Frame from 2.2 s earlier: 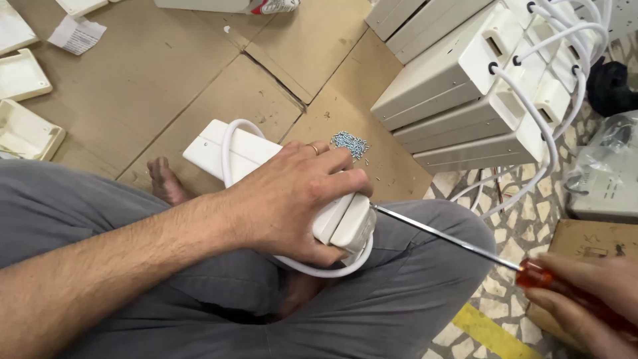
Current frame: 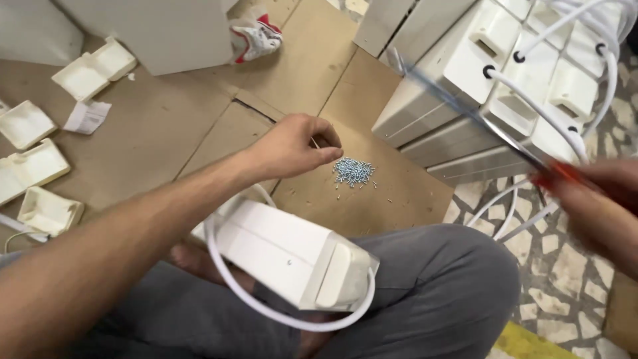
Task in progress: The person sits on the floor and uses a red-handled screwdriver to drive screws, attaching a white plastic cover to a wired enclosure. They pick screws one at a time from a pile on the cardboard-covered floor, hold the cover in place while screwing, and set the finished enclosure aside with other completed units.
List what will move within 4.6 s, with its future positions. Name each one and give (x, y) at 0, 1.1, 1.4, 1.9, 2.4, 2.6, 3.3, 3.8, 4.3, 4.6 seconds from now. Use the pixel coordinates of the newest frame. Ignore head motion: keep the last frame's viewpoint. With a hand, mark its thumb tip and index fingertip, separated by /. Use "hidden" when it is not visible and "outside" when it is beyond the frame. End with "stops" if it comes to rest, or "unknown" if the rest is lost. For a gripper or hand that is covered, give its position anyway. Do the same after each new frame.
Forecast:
red-handled screwdriver: hidden (405, 96) (417, 101) (410, 139) (391, 195) (391, 194) (399, 210) (600, 330) (575, 347) (564, 339)
white enclosure with cover and cable: (284, 254) (284, 254) (284, 254) (284, 254) (284, 254) (284, 254) (284, 254) (268, 229) (285, 220) (287, 220)
small silver screw: hidden hidden hidden (294, 124) (273, 112) (274, 110) (287, 117) (430, 203) (396, 249) (385, 252)
left hand: (341, 154)/(338, 150) (348, 161)/(347, 165) (353, 121)/(354, 120) (284, 131)/(291, 124) (257, 102)/(274, 107) (257, 100)/(275, 108) (272, 112)/(288, 116) (320, 320)/(334, 261) (342, 271)/(334, 215) (353, 273)/(335, 214)

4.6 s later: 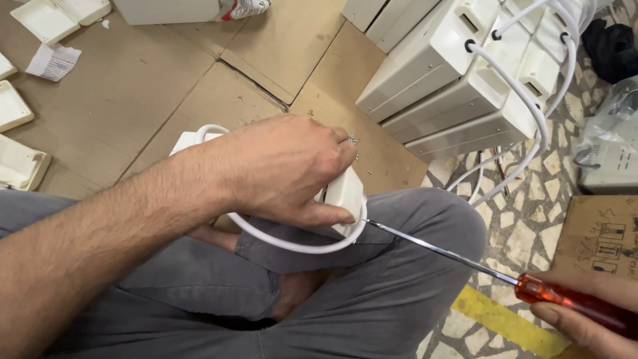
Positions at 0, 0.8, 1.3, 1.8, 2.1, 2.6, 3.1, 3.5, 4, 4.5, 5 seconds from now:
red-handled screwdriver: (520, 285) (520, 263) (516, 256) (516, 221) (516, 201) (511, 209) (509, 224) (503, 255) (507, 270) (500, 279) (493, 260)
white enclosure with cover and cable: (271, 182) (269, 182) (262, 176) (277, 187) (282, 185) (277, 185) (276, 184) (259, 166) (253, 178) (250, 178) (242, 179)
small silver screw: (363, 219) (365, 214) (364, 211) (371, 203) (373, 200) (373, 202) (371, 203) (361, 213) hidden hidden hidden
left hand: (346, 220)/(326, 165) (350, 209)/(324, 163) (332, 213)/(323, 176) (332, 201)/(319, 163) (337, 202)/(322, 160) (358, 185)/(324, 149) (367, 178)/(326, 147) (363, 167)/(331, 157) (355, 190)/(330, 179) (349, 187)/(324, 177) (340, 197)/(316, 188)
right hand: (546, 312)/(544, 281) (532, 284)/(537, 259) (535, 279)/(533, 248) (554, 249)/(542, 212) (554, 223)/(535, 194) (542, 232)/(529, 206) (536, 232)/(524, 221) (518, 279)/(516, 243) (523, 276)/(522, 258) (525, 295)/(527, 288) (513, 277)/(520, 282)

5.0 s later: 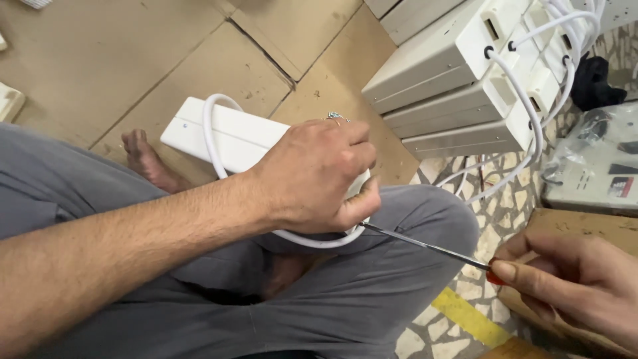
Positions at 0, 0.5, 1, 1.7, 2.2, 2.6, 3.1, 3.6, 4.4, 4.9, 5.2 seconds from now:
red-handled screwdriver: (491, 268) (491, 289) (488, 288) (493, 287) (492, 281) (493, 283) (494, 283) (502, 269) (500, 273) (502, 274) (491, 286)
white enclosure with cover and cable: (264, 153) (262, 150) (257, 152) (257, 152) (252, 150) (252, 146) (253, 150) (260, 150) (253, 150) stops
left hand: (374, 186)/(349, 173) (365, 175)/(346, 150) (359, 169)/(342, 154) (356, 169)/(339, 158) (350, 167)/(337, 158) (350, 165)/(336, 155) (353, 172)/(337, 157) (354, 167)/(339, 153) (354, 172)/(337, 156) stops
right hand: (509, 286)/(513, 291) (495, 308)/(511, 280) (497, 293)/(508, 304) (509, 294)/(515, 290) (510, 273)/(514, 286) (511, 306)/(513, 272) (500, 300)/(514, 277) (512, 304)/(512, 266) (512, 296)/(521, 261) (508, 292)/(515, 262) (508, 309)/(514, 289)

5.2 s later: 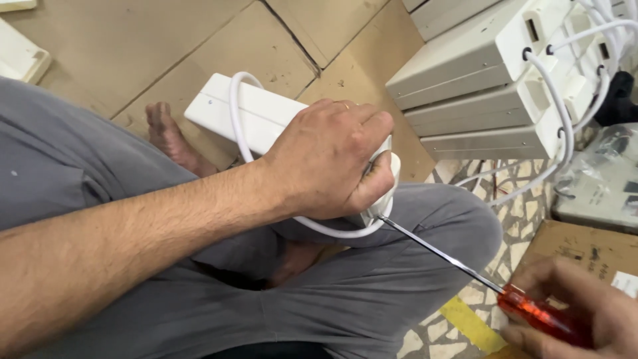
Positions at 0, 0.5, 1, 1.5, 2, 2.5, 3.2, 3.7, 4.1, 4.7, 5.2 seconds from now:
red-handled screwdriver: (503, 293) (497, 291) (496, 287) (496, 293) (541, 254) (542, 253) (547, 251) (547, 246) (548, 240) (550, 241) (553, 241)
white enclosure with cover and cable: (285, 132) (281, 131) (284, 131) (291, 135) (293, 131) (294, 131) stops
left hand: (386, 164)/(368, 145) (379, 165)/(366, 145) (382, 167)/(371, 146) (383, 171)/(375, 149) (384, 167)/(378, 145) (386, 181)/(391, 151) (402, 183)/(390, 174) (401, 182)/(389, 173) (412, 191)/(398, 177) stops
right hand: (519, 318)/(526, 298) (517, 309)/(518, 293) (512, 305)/(514, 288) (509, 300)/(513, 294) (550, 281)/(562, 248) (549, 268)/(551, 237) (584, 274)/(579, 273) (578, 256)/(580, 249) (552, 265)/(573, 229) (573, 250)/(577, 250) (584, 271)/(590, 236)

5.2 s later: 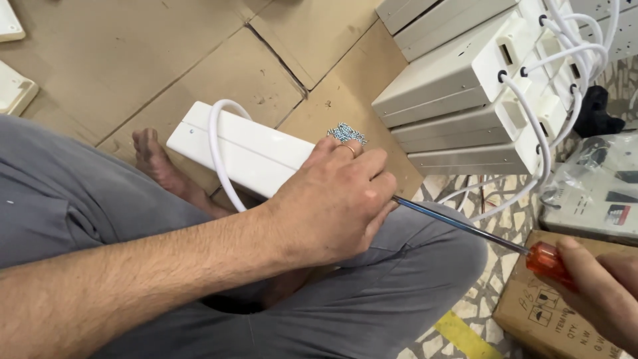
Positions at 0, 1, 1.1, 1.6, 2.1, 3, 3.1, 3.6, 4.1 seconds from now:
red-handled screwdriver: (530, 254) (530, 249) (522, 247) (528, 245) (528, 243) (522, 241) (527, 239) (517, 243) (521, 247)
right hand: (561, 283)/(563, 247) (550, 255)/(547, 268) (553, 256)/(549, 278) (535, 253)/(544, 252) (531, 270)/(546, 236) (547, 248)/(540, 255) (543, 274)/(543, 243) (522, 254)/(534, 261) (533, 250)/(534, 257)

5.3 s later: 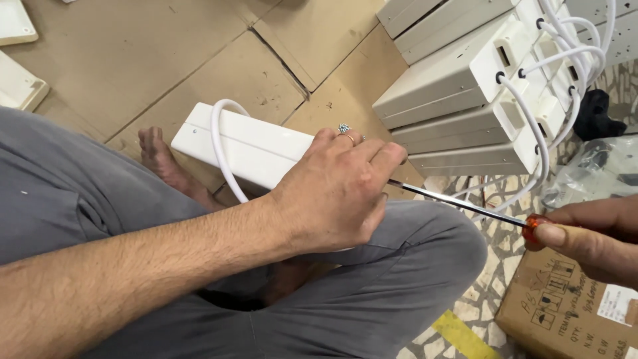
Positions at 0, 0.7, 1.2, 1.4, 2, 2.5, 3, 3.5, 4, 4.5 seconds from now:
red-handled screwdriver: (528, 226) (512, 300) (490, 299) (490, 295) (494, 276) (506, 285) (498, 291) (493, 288) (497, 292) (490, 283)
white enclosure with cover and cable: (277, 160) (285, 159) (284, 162) (283, 161) (279, 160) (282, 161) (286, 162) (281, 166) (280, 164) (291, 163)
left hand: (373, 198)/(389, 158) (380, 189)/(400, 142) (377, 184)/(395, 137) (377, 184)/(394, 136) (376, 189)/(394, 133) (380, 193)/(396, 135) (377, 191)/(397, 135) (377, 197)/(394, 141) (379, 200)/(396, 141) (384, 201)/(407, 144)
right hand: (532, 237)/(541, 243) (519, 320)/(523, 297) (492, 323)/(503, 295) (500, 318)/(510, 282) (501, 293)/(513, 304) (524, 284)/(521, 276) (503, 309)/(507, 276) (500, 305)/(502, 265) (506, 277)/(503, 289) (488, 264)/(499, 295)

